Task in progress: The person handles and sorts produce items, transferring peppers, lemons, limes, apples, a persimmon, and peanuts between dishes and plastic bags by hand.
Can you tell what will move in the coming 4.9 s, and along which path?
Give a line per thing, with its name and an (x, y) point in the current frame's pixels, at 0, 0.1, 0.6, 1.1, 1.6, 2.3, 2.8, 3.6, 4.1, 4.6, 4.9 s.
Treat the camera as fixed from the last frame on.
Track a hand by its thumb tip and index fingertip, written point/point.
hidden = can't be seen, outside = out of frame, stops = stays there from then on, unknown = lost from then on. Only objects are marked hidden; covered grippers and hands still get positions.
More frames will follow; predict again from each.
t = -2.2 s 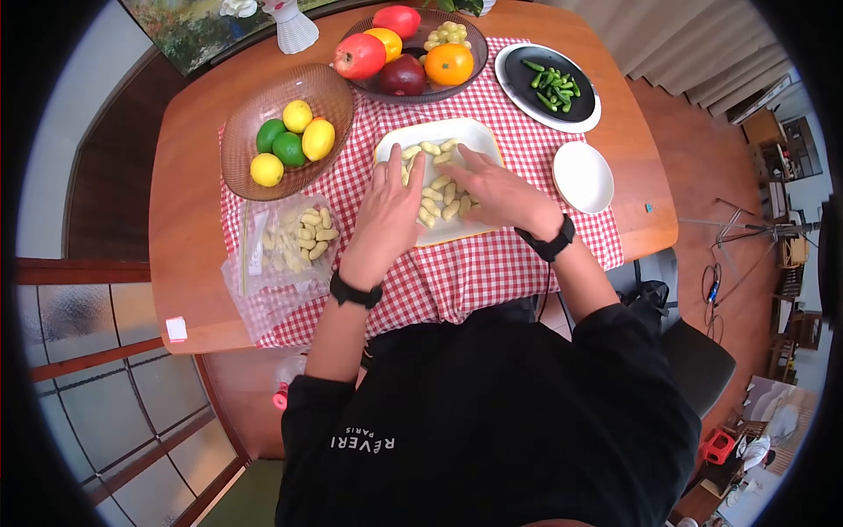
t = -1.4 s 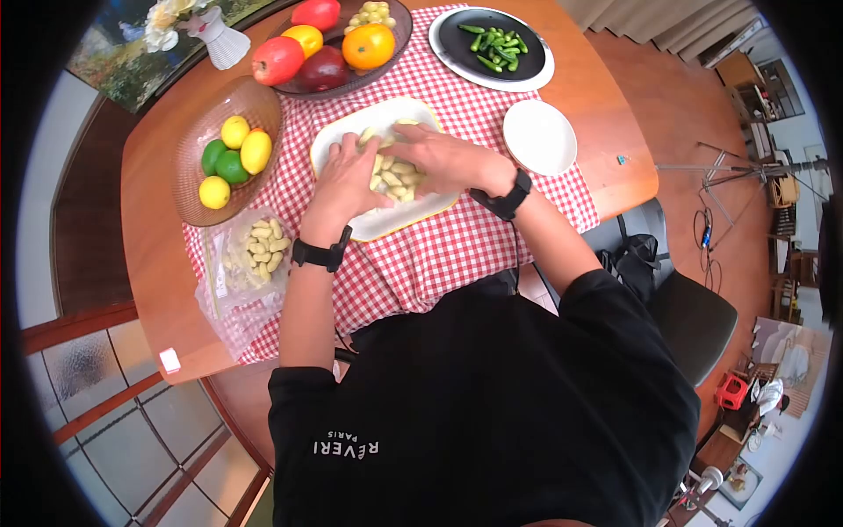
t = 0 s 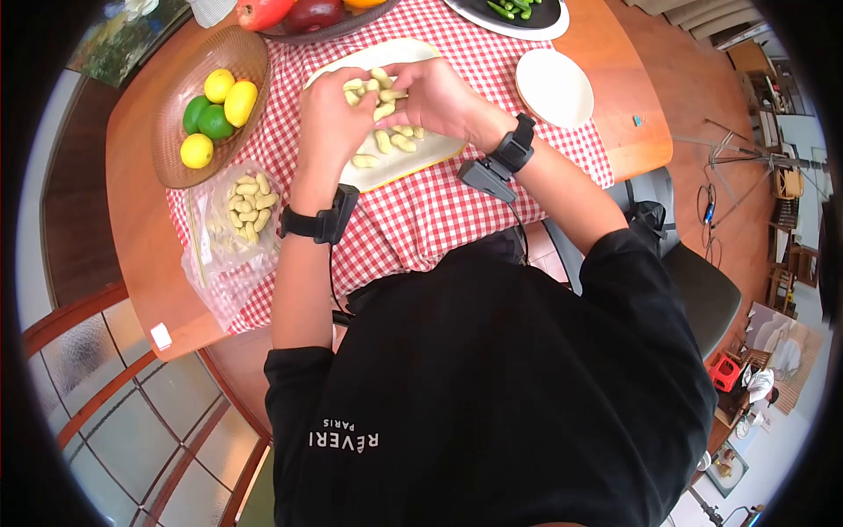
clear plastic bag of peanuts: (234, 212) (234, 212) (234, 212) (234, 212) (216, 224) (231, 218) stops
handful of peanuts: (375, 94) (385, 93) (405, 81) (308, 152) (234, 210) (249, 203) stops
handful of peanuts: (391, 141) (391, 141) (391, 141) (391, 141) (391, 141) (391, 141) (385, 133) (378, 107) (401, 86) (410, 86) (390, 93)
left hand: (373, 92)/(360, 74) (381, 88)/(369, 69) (373, 106)/(368, 73) (237, 221)/(209, 205) (220, 229)/(200, 215) (229, 223)/(210, 209) (357, 163)/(360, 98) (375, 118)/(366, 95) (398, 112)/(390, 82) (403, 95)/(399, 60) (323, 118)/(309, 92)
right hand: (388, 86)/(366, 79) (397, 70)/(365, 75) (405, 59)/(378, 63) (292, 128)/(269, 148) (209, 184)/(196, 209) (334, 115)/(324, 93) (429, 134)/(382, 93) (388, 115)/(377, 97) (401, 60)/(370, 73) (404, 67)/(370, 74) (397, 66)/(363, 77)

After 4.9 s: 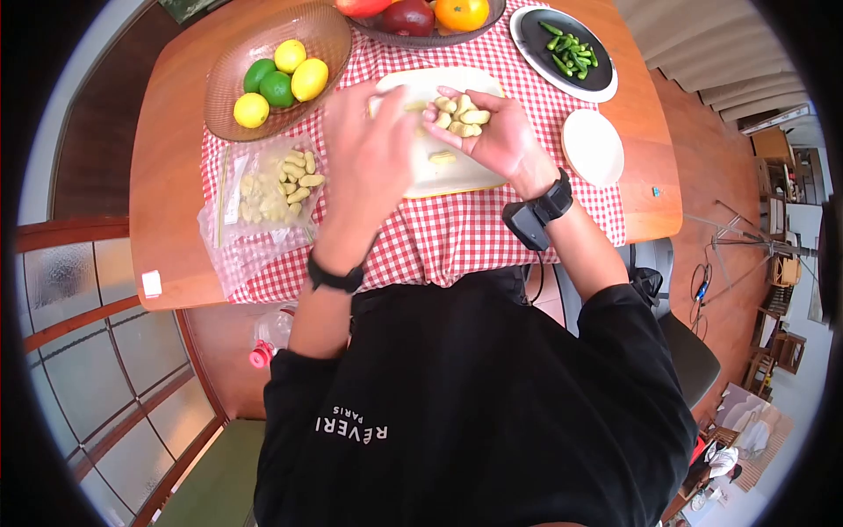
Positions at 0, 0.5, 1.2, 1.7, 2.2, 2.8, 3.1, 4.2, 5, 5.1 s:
handful of peanuts: (460, 115) (316, 163) (270, 180) (289, 174) (289, 174) (289, 174) (289, 174) (289, 174) hidden hidden
few peanuts: hidden (409, 117) (409, 117) (412, 113) (414, 111) (420, 141) (378, 143) (304, 172) hidden hidden
left hand: (408, 118)/(404, 90) (268, 190)/(254, 163) (251, 182)/(240, 161) (250, 186)/(241, 165) (265, 186)/(260, 165) (265, 189)/(260, 168) (266, 188)/(262, 167) (254, 194)/(248, 175) (313, 217)/(299, 194) (322, 225)/(312, 205)
right hand: (471, 93)/(438, 93) (320, 139)/(292, 154) (258, 156)/(248, 171) (347, 127)/(340, 105) (420, 116)/(416, 102) (433, 140)/(424, 133) (393, 145)/(384, 135) (335, 180)/(336, 180) (310, 150)/(322, 141) (308, 146)/(321, 139)

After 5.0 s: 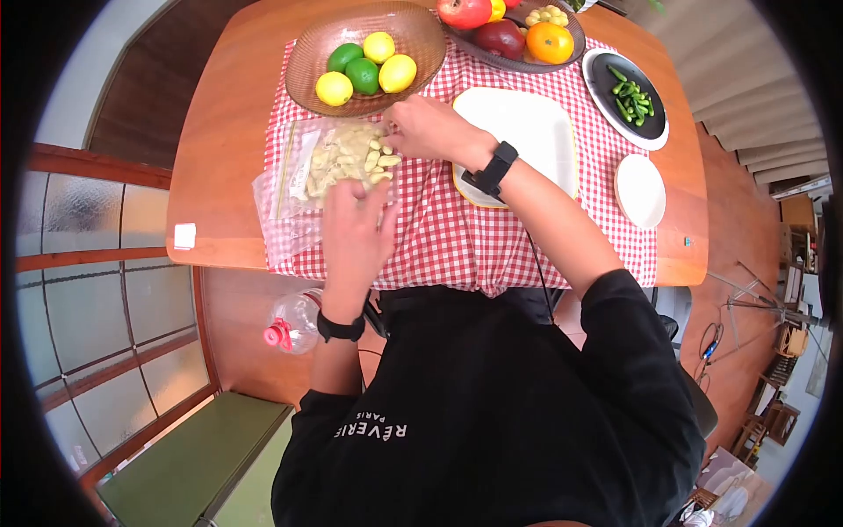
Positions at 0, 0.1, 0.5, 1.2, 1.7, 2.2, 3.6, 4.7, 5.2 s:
left hand: (389, 203)/(383, 178) (392, 213)/(387, 192) (353, 205)/(347, 199) (380, 206)/(376, 196) (494, 199)/(503, 182) (488, 107)/(495, 103) (560, 206)/(564, 175) (570, 246)/(577, 212) (569, 241)/(571, 218)
right hand: (392, 140)/(404, 134) (390, 136)/(402, 132) (395, 133)/(397, 132) (406, 106)/(412, 103) (585, 106)/(587, 105) (586, 112)/(585, 113) (681, 124)/(689, 107) (667, 236)/(695, 223) (666, 200)/(702, 180)

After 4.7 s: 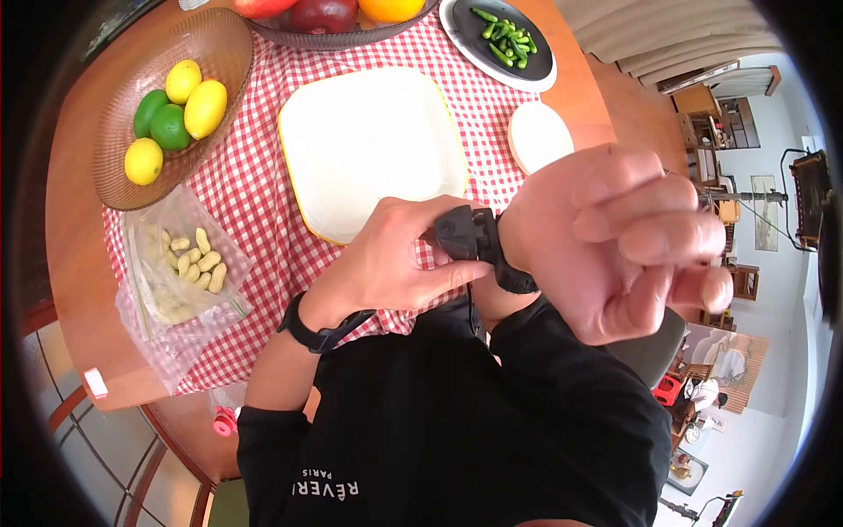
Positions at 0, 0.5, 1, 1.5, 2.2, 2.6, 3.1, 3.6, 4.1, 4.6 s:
handful of green peppers: (503, 36) (503, 36) (503, 36) (503, 36) (503, 36) (503, 36) (503, 36) (491, 24) (496, 26) (499, 30)
left hand: (485, 273)/(480, 221) (481, 264)/(473, 228) (435, 201)/(436, 152) (161, 165)/(228, 118) (179, 169)/(230, 127) (180, 166)/(249, 144) (181, 163)/(257, 131) (190, 152)/(270, 127) (178, 151)/(251, 129) (192, 143)/(263, 127)
right hand: (655, 282)/(726, 305) (640, 212)/(724, 199) (653, 113)/(672, 98) (543, 72)/(526, 56) (507, 74)/(494, 63) (557, 97)/(562, 90) (553, 15)/(576, 5) (479, 34)/(499, 16) (485, 32)/(509, 18) (498, 42)/(503, 30)

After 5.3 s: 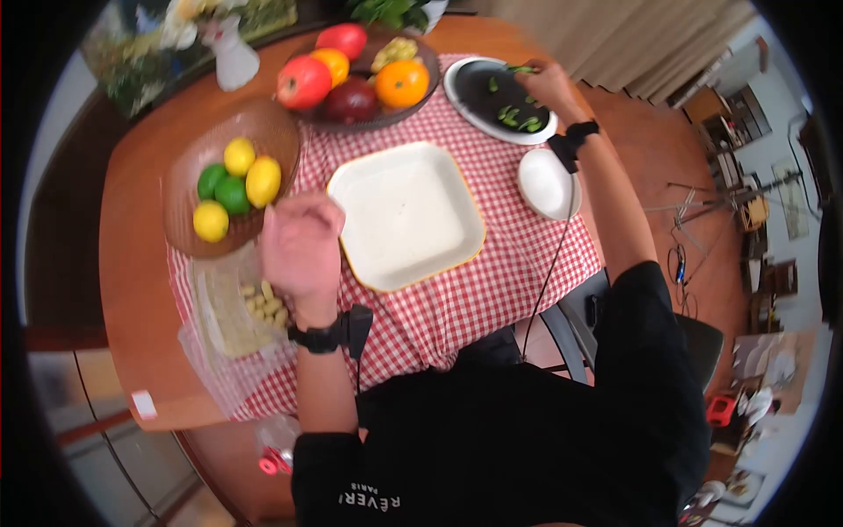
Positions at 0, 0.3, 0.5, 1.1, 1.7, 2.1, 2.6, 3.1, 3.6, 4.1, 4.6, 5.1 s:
handful of green peppers: (526, 70) (433, 165) (399, 199) (403, 214) stops
handful of green peppers: (516, 119) (516, 119) (516, 119) (516, 119) (509, 115) (501, 107) (499, 113) (493, 101) (490, 105) (490, 101) (492, 104) (456, 159)
left hand: (263, 212)/(313, 199) (268, 208)/(321, 197) (262, 211)/(314, 200) (253, 213)/(300, 200) stops
right hand: (515, 74)/(519, 73) (438, 173)/(430, 160) (407, 216)/(400, 194) (517, 113)/(512, 87) (526, 133)/(506, 99) (514, 127)/(491, 94) (483, 106)/(503, 75) (488, 98)/(480, 81) (500, 101)/(489, 93) (496, 110)/(482, 96) (498, 117)/(486, 105) (462, 171)/(443, 159)

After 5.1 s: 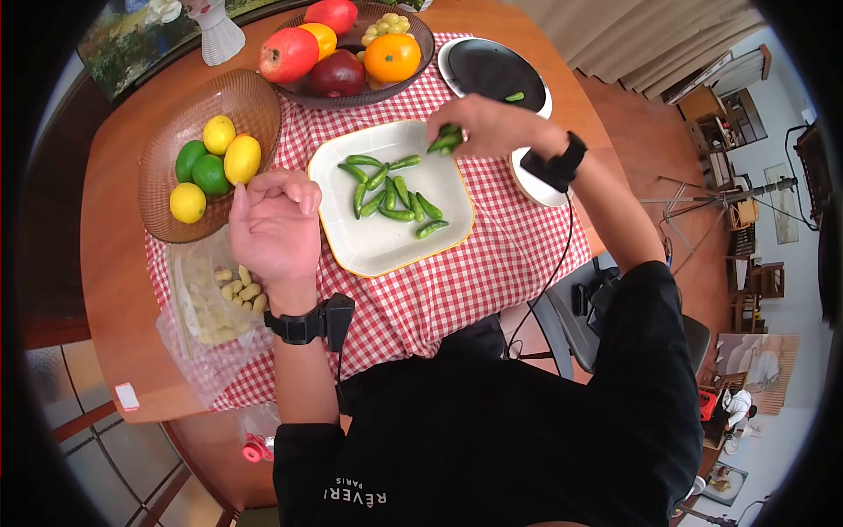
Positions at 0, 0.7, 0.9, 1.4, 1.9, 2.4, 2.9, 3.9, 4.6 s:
clear plastic bag of peanuts: (217, 296) (217, 296) (217, 296) (217, 296) (217, 296) (217, 296) (223, 286) (226, 300) (249, 281)
handful of green peppers: (447, 138) (408, 169) stops
single green pepper: (515, 97) (515, 97) (516, 95) (436, 158) (421, 162) stops
left hand: (233, 189)/(278, 178) (229, 190)/(274, 179) (230, 188)/(271, 175) (230, 190)/(274, 177) (338, 190)/(361, 176) (260, 327)/(218, 290) (276, 275)/(247, 268) (236, 278)/(230, 279) (184, 258)/(146, 292)
right hand: (453, 151)/(432, 138) (520, 83)/(503, 70) (527, 105)/(511, 89) (450, 171)/(435, 142) (502, 234)/(492, 235) (524, 209)/(515, 210) (526, 212)/(523, 220) (544, 196)/(532, 193) (430, 248)/(376, 234)

